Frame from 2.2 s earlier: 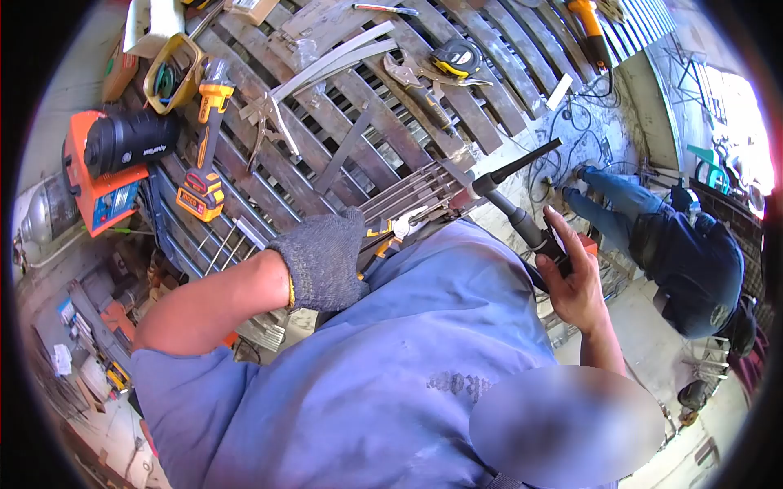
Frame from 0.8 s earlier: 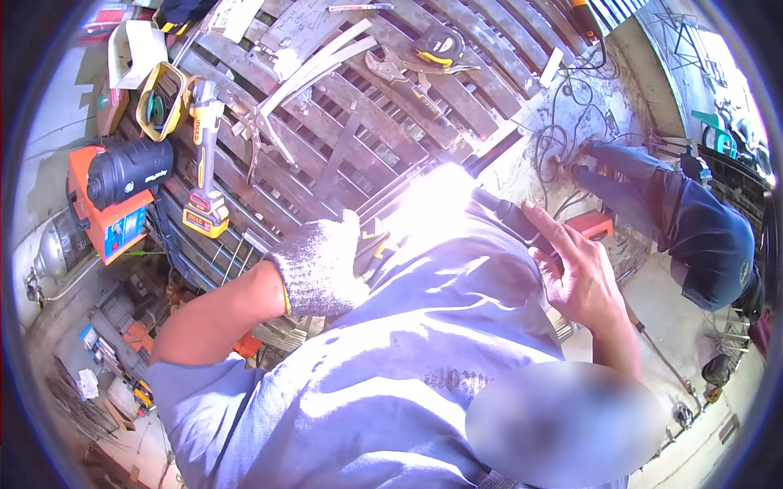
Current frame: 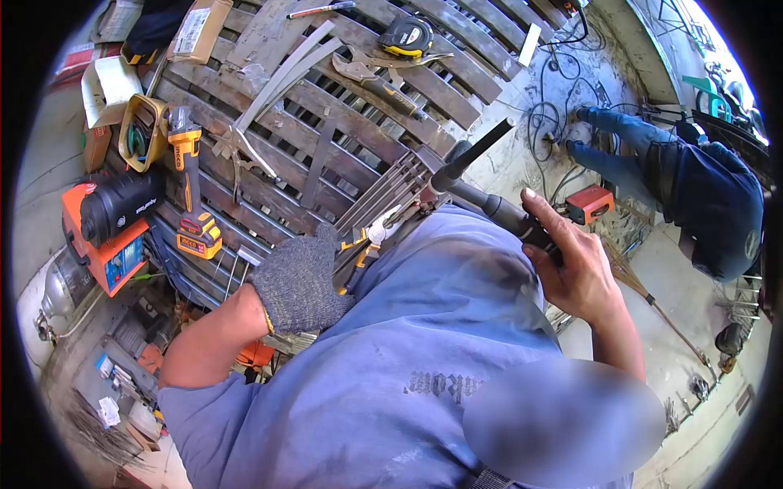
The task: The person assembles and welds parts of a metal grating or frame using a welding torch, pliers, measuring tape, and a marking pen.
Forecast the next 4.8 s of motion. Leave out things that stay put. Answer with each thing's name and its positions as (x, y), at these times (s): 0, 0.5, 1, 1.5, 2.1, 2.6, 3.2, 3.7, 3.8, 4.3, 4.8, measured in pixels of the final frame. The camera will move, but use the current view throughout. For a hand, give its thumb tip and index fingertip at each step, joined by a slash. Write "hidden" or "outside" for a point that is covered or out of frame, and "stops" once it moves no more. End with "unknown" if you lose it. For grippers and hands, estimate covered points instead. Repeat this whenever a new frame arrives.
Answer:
black welding torch: (499, 210) (492, 210) (492, 212) (542, 171) (505, 49) (477, 26) (481, 40) (481, 48) stops
yellow and black handled pliers: (369, 240) (369, 238) (366, 242) (368, 238) (366, 234) (363, 235) (349, 227) (349, 228) (352, 229) (281, 190) (282, 170)
steel rod grate with backing plate: (371, 214) (370, 214) (370, 215) (372, 212) (381, 203) (373, 206) (367, 207) (349, 215) (346, 230) (335, 243) (327, 248)
left hand: (346, 288)/(332, 251) (345, 289)/(328, 252) (366, 304)/(319, 246) (356, 297)/(327, 249) (348, 285)/(324, 245) (349, 283)/(325, 245) (338, 284)/(320, 231) (339, 287)/(319, 235) (339, 287)/(321, 237) (287, 212)/(274, 201) (276, 178)/(266, 181)
right hand: (532, 251)/(527, 192) (527, 252)/(519, 197) (529, 258)/(517, 202) (559, 219)/(588, 157) (509, 80)/(532, 46) (479, 54)/(499, 26) (478, 73)/(502, 40) (431, 258)/(422, 243) (420, 259)/(397, 238) (396, 254)/(368, 225) (396, 252)/(364, 220)

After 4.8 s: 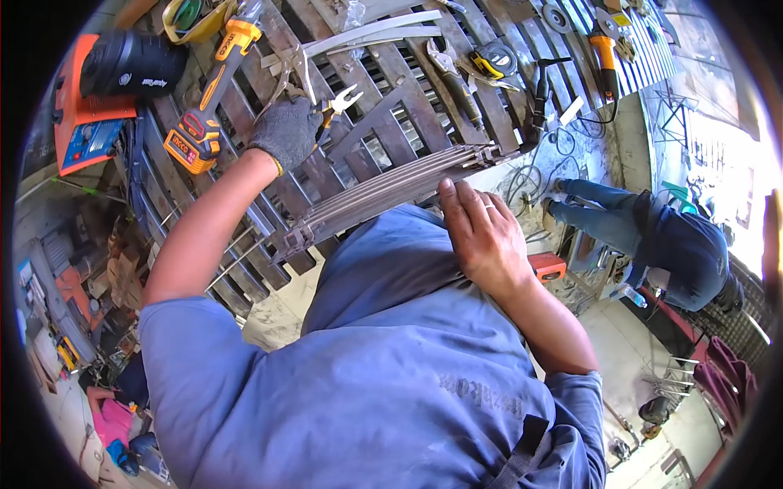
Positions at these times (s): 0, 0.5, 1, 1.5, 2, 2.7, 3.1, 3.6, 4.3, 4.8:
steel rod grate with backing plate: (385, 196) (388, 192) (410, 177) (413, 179) (413, 179) (414, 186) (401, 189) (377, 176) (397, 176) (397, 176)
left hand: (319, 117)/(302, 117) (385, 202)/(382, 162) (377, 228)/(381, 178) (379, 228)/(381, 188) (382, 227)/(382, 186) (396, 240)/(394, 191) (397, 248)/(384, 194) (400, 227)/(384, 187) (412, 185)/(387, 162) (402, 76)/(395, 72)
right hand: (457, 224)/(448, 179) (458, 220)/(446, 178) (464, 214)/(462, 203) (460, 215)/(463, 212) (458, 220)/(468, 225) (499, 219)/(509, 228) (569, 231)/(574, 243) (580, 212)/(586, 222) (585, 196)/(592, 200) (583, 210)/(588, 212)

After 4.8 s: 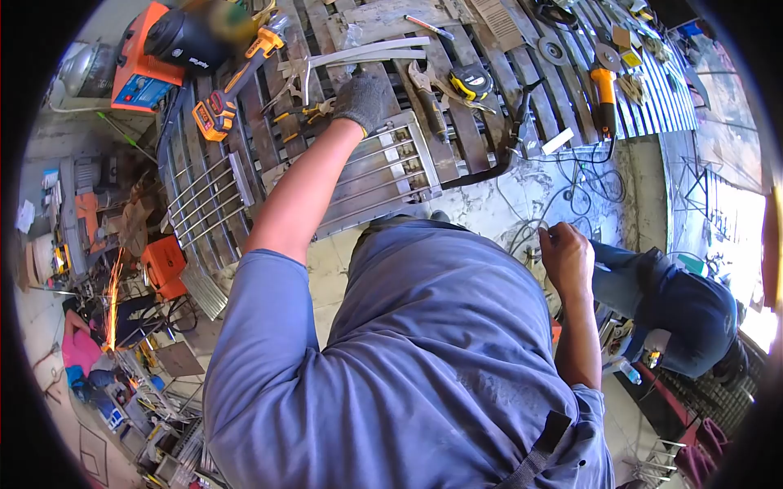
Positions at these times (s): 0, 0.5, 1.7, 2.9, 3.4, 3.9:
left hand: (383, 91)/(380, 88) (378, 168)/(379, 160) (384, 175)/(381, 166) stops
right hand: (544, 231)/(552, 236) (536, 230)/(546, 236) (527, 228)/(537, 231) (523, 232)/(533, 235) stops

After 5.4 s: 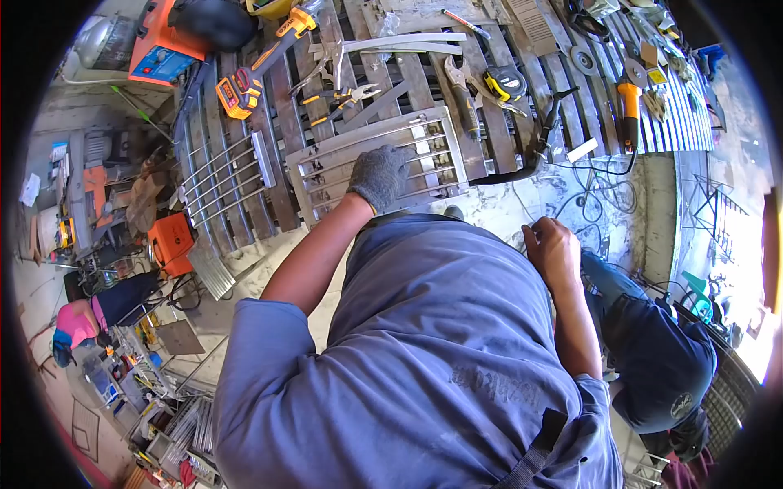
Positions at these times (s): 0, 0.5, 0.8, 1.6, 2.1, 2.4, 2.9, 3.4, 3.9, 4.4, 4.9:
marking pen: (466, 23) (466, 23) (466, 23) (466, 23) (466, 23) (466, 23) (466, 23) (466, 23) (466, 23) (459, 20) (476, 141)
left hand: (407, 166)/(409, 154) (408, 167)/(411, 154) (409, 167)/(411, 152) (413, 199)/(392, 161) (406, 202)/(395, 160) (403, 201)/(391, 165) (403, 201)/(390, 161) (404, 205)/(391, 161) (415, 201)/(399, 156) (392, 194)/(373, 166) (452, 181)/(473, 189)
right hand: (527, 230)/(537, 233) (520, 223)/(532, 226) (523, 217)/(535, 221) (478, 155)/(473, 139) (478, 120)/(470, 110) (468, 118)/(443, 92) (467, 121)/(443, 96) (467, 118)/(442, 96) (461, 114)/(439, 95) (467, 29)/(472, 18) (466, 159)/(462, 155)

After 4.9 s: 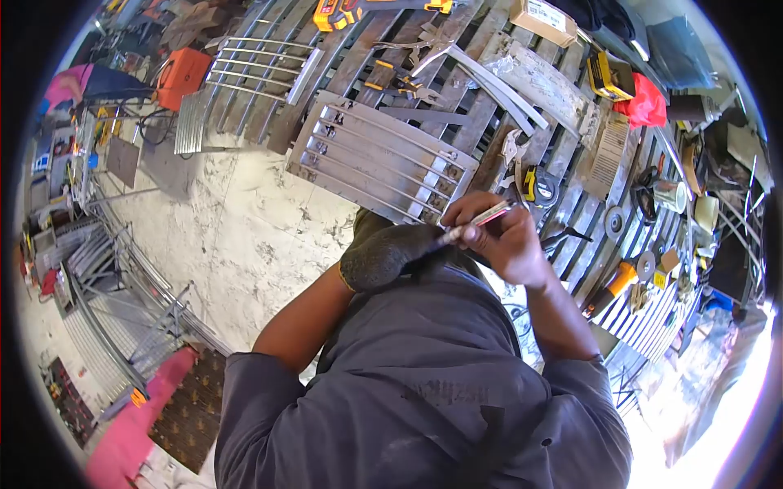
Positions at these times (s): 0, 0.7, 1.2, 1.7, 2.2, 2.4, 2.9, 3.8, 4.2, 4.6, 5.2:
marking pen: (480, 220) (456, 161) (426, 159) (423, 155) (485, 160) (487, 183) (420, 204) (408, 190) stops
left hand: (432, 232)/(442, 250) (413, 224)/(410, 211) (418, 216)/(415, 196) (426, 222)/(417, 189) (400, 172)/(402, 160) (391, 147)/(408, 133) (395, 164)/(413, 162) (402, 173)/(417, 171) (401, 172)/(417, 172) (402, 175)/(418, 173) (399, 179)/(423, 176)
right hand: (459, 229)/(459, 221) (443, 168)/(449, 157) (420, 166)/(423, 153) (416, 164)/(420, 151) (470, 163)/(480, 154) (480, 186)/(490, 178) (410, 199)/(427, 194) (397, 199)/(418, 183) stops

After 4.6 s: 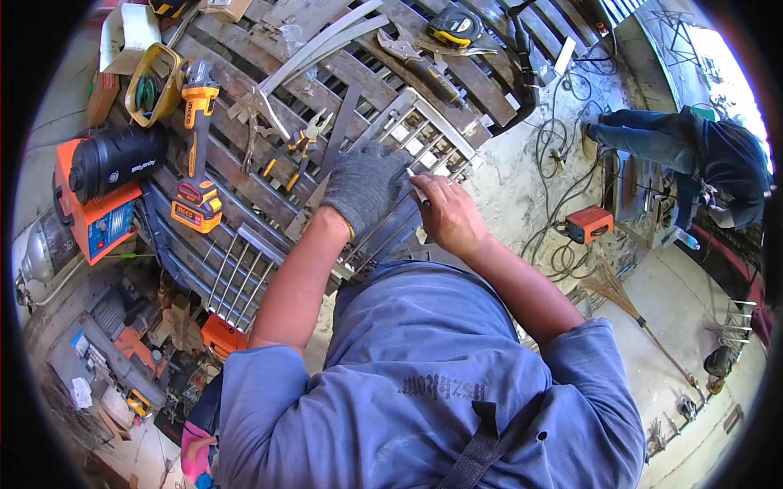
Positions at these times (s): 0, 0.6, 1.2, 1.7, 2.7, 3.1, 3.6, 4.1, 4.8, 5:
marking pen: (417, 186) (418, 184) (417, 183) (418, 178) (514, 258) (524, 305) (516, 291) (503, 30) (432, 3) (454, 8)
left hand: (398, 181)/(402, 162) (402, 187)/(406, 160) (398, 184)/(398, 168) (400, 185)/(401, 164) (408, 244)/(415, 221) (452, 307)/(459, 275) (462, 309)/(470, 273) (424, 310)/(380, 295) (460, 353)/(425, 354) (455, 335)/(429, 330)
right hand: (418, 199)/(414, 179) (421, 200)/(416, 176) (422, 198)/(415, 173) (423, 192)/(418, 170) (504, 257)/(507, 241) (513, 321)/(518, 307) (490, 291)/(502, 291) (514, 34)/(522, 33) outside (473, 2)/outside

